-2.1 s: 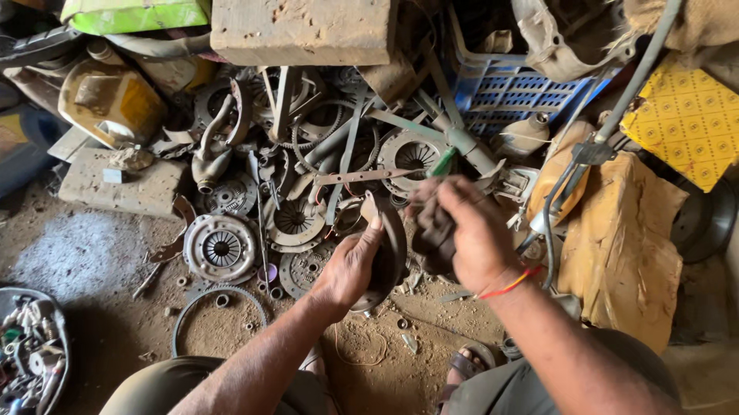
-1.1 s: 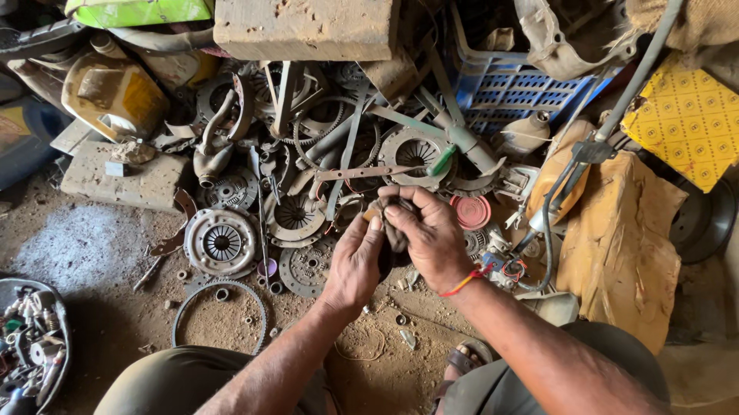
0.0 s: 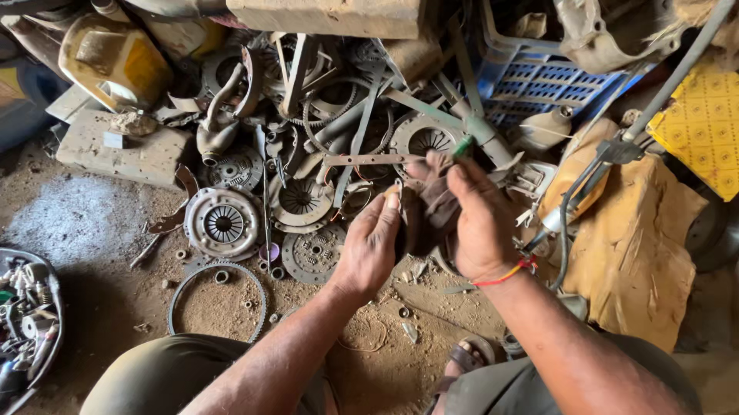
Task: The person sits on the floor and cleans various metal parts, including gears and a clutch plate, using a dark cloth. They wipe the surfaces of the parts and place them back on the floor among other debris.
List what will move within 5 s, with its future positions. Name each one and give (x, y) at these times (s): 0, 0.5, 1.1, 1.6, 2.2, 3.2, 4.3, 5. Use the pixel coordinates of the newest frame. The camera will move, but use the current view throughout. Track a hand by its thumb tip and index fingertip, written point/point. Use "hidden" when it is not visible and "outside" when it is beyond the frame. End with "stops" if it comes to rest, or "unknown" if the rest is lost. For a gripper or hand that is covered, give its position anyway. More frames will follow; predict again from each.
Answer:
curved metal brake shoe with lever: (402, 225) (399, 216) (372, 221) (376, 232) (367, 219) (397, 188) (436, 227) (427, 204)
dark brown cloth: (434, 207) (413, 260) (401, 254) (406, 247) (388, 237) (402, 237) (470, 263) (440, 237)
left hand: (387, 199)/(398, 190) (373, 184)/(398, 194) (337, 177)/(362, 193) (356, 191)/(377, 206) (346, 186)/(368, 195) (379, 182)/(421, 193) (451, 260)/(426, 226) (408, 220)/(418, 206)
right hand: (459, 176)/(437, 164) (406, 207)/(397, 202) (392, 216)/(379, 200) (414, 206)/(392, 195) (375, 252)/(372, 239) (398, 212)/(405, 202) (440, 183)/(436, 179) (452, 172)/(431, 171)

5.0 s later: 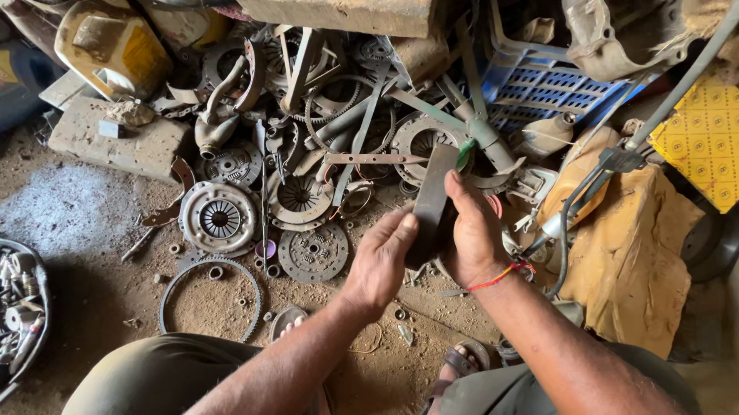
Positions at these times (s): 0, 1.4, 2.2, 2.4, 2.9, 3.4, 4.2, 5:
curved metal brake shoe with lever: (431, 205) (402, 220) (394, 223) (393, 226) (436, 259) (440, 243) (434, 244) (350, 205)
dark brown cloth: (443, 240) (426, 246) (419, 248) (415, 221) hidden hidden hidden (431, 250)
left hand: (411, 221)/(420, 207) (386, 204)/(392, 202) (371, 201)/(382, 195) (371, 203)/(378, 194) (386, 197)/(369, 181) (348, 151)/(347, 134) (376, 156)/(372, 146) (305, 165)/(354, 180)
right hand: (458, 174)/(436, 172) (415, 204)/(403, 197) (401, 213)/(393, 205) (388, 232)/(387, 210) (426, 289)/(440, 278) (438, 273)/(449, 265) (429, 265)/(448, 259) (415, 183)/(405, 189)

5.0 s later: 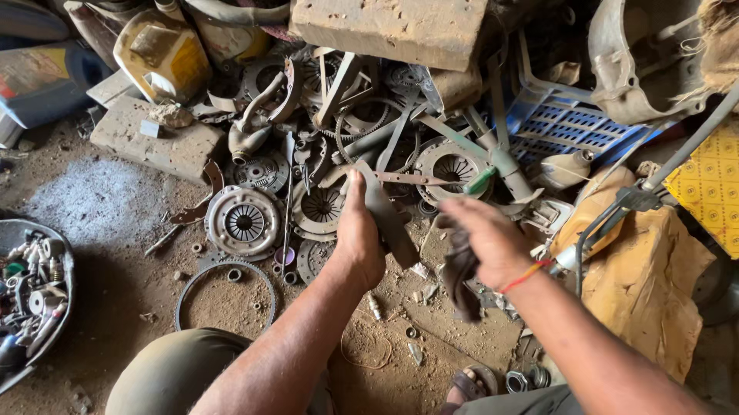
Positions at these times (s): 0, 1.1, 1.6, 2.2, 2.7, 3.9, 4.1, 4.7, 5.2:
curved metal brake shoe with lever: (387, 219) (402, 205) (425, 246) (411, 236) (409, 229) (419, 237) (417, 237) (421, 206) (405, 242)
dark brown cloth: (460, 267) (430, 220) (432, 257) (422, 246) (423, 242) (497, 194) (473, 183) (458, 227) (480, 218)
left hand: (351, 179)/(390, 196) (376, 166)/(410, 199) (413, 197)/(432, 249) (393, 186)/(451, 213) (415, 187)/(434, 199) (430, 231)/(432, 219) (426, 227)/(429, 222) (421, 215)/(424, 202) (401, 201)/(405, 195)
right hand: (449, 204)/(438, 209) (412, 267)/(406, 241) (440, 214)/(430, 202) (432, 234)/(425, 205) (419, 248)/(424, 207) (507, 180)/(494, 182) (469, 194)/(468, 183) (447, 223)/(459, 226) (473, 224)/(494, 213)

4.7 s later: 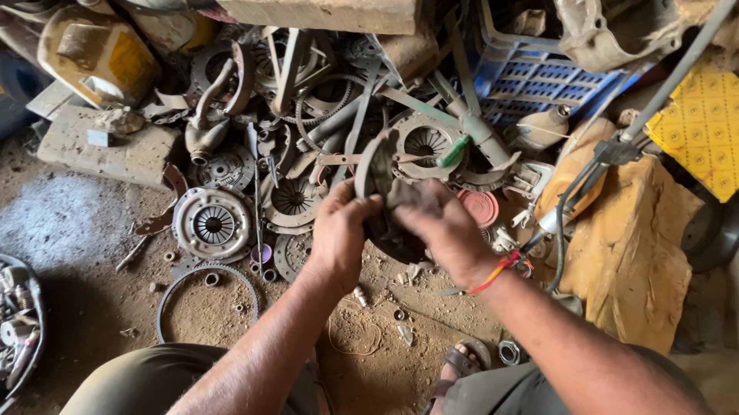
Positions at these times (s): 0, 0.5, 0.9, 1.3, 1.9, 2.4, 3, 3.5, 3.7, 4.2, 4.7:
curved metal brake shoe with lever: (372, 190) (362, 231) (368, 235) (372, 248) (353, 231) (356, 247) (338, 215) (353, 208) (353, 209) (375, 215) (386, 208)
dark brown cloth: (410, 210) (436, 195) (506, 144) (400, 202) (384, 209) (377, 215) (369, 247) (382, 225) (369, 241) (394, 232) (400, 222)
left hand: (372, 201)/(376, 186) (349, 188)/(357, 179) (367, 196)/(379, 208) (360, 198)/(375, 208) (342, 190)/(360, 196) (351, 180)/(365, 192) (319, 161)/(335, 158) (339, 165)/(355, 177) (337, 170)/(349, 178) (367, 180)/(368, 180) (379, 194)/(375, 185)
right hand: (397, 207)/(412, 208) (430, 204)/(451, 189) (488, 142)/(514, 130) (398, 200)/(400, 195) (376, 274)/(357, 257) (375, 257)/(382, 209) (376, 283)/(366, 273) (403, 221)/(376, 213) (376, 266)/(378, 263) (409, 207)/(388, 203) (414, 212)/(394, 204)

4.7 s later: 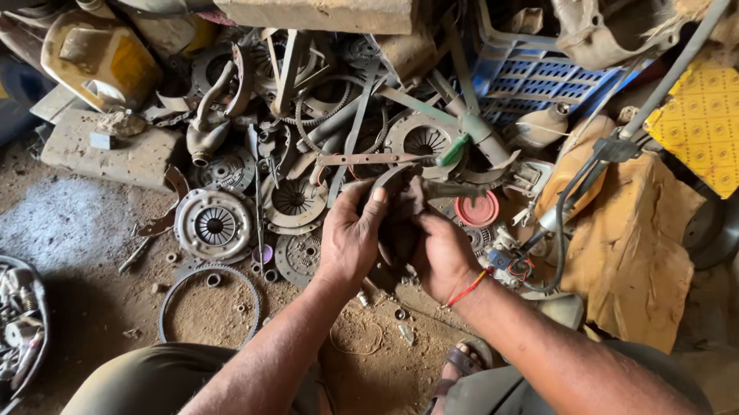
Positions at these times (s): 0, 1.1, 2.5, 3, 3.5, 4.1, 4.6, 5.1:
curved metal brake shoe with lever: (387, 207) (369, 234) (386, 238) (355, 233) (356, 222) (365, 225) (368, 224) (355, 225)
dark brown cloth: (402, 221) (381, 245) (392, 204) (370, 235) (386, 232) (383, 267) (395, 248) (377, 234)
left hand: (380, 193)/(376, 184) (355, 185)/(378, 198) (382, 217)/(403, 226) (355, 217)/(366, 228) (346, 197)/(367, 205) (359, 200)/(373, 203) (370, 223)/(391, 224) (348, 209)/(365, 215)
right hand: (415, 211)/(395, 204) (374, 241)/(366, 259) (395, 210)/(391, 176) (386, 259)/(383, 255) (384, 259)/(378, 259) (384, 253)/(387, 246) (417, 209)/(403, 206) (397, 240)/(392, 240)

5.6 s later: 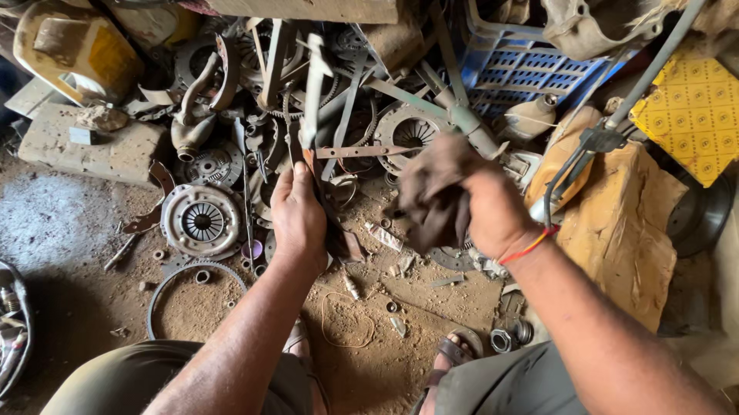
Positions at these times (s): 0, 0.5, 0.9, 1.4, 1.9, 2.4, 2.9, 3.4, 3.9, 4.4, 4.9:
curved metal brake shoe with lever: (323, 207) (329, 203) (455, 222) (538, 245) (464, 237) (478, 231) (484, 242) (472, 243) (458, 240) (366, 211) (335, 205)
dark brown cloth: (436, 196) (372, 232) (476, 195) (559, 232) (491, 207) (495, 203) (509, 208) (493, 203) (499, 186) (418, 202) (399, 171)
round clutch pressure plate: (268, 198) (268, 198) (268, 198) (268, 198) (285, 176) (298, 212) (362, 244) (341, 261) stops
left hand: (298, 170)/(316, 168) (308, 184)/(320, 184) (367, 209)/(360, 215) (319, 238)/(303, 236) (298, 225)/(295, 194) (324, 229)/(306, 218) (321, 223)/(334, 237) (336, 246)/(323, 249) (411, 234)/(421, 233) (315, 151)/(326, 144) (320, 154)/(307, 152)
right hand: (443, 158)/(430, 166) (361, 253)/(362, 237) (471, 190)/(476, 186) (541, 217)/(551, 218) (495, 216)/(514, 217) (499, 208)/(509, 203) (514, 216)/(527, 205) (498, 211)/(508, 202) (503, 196)/(482, 192) (422, 205)/(407, 201) (399, 191)/(386, 179)

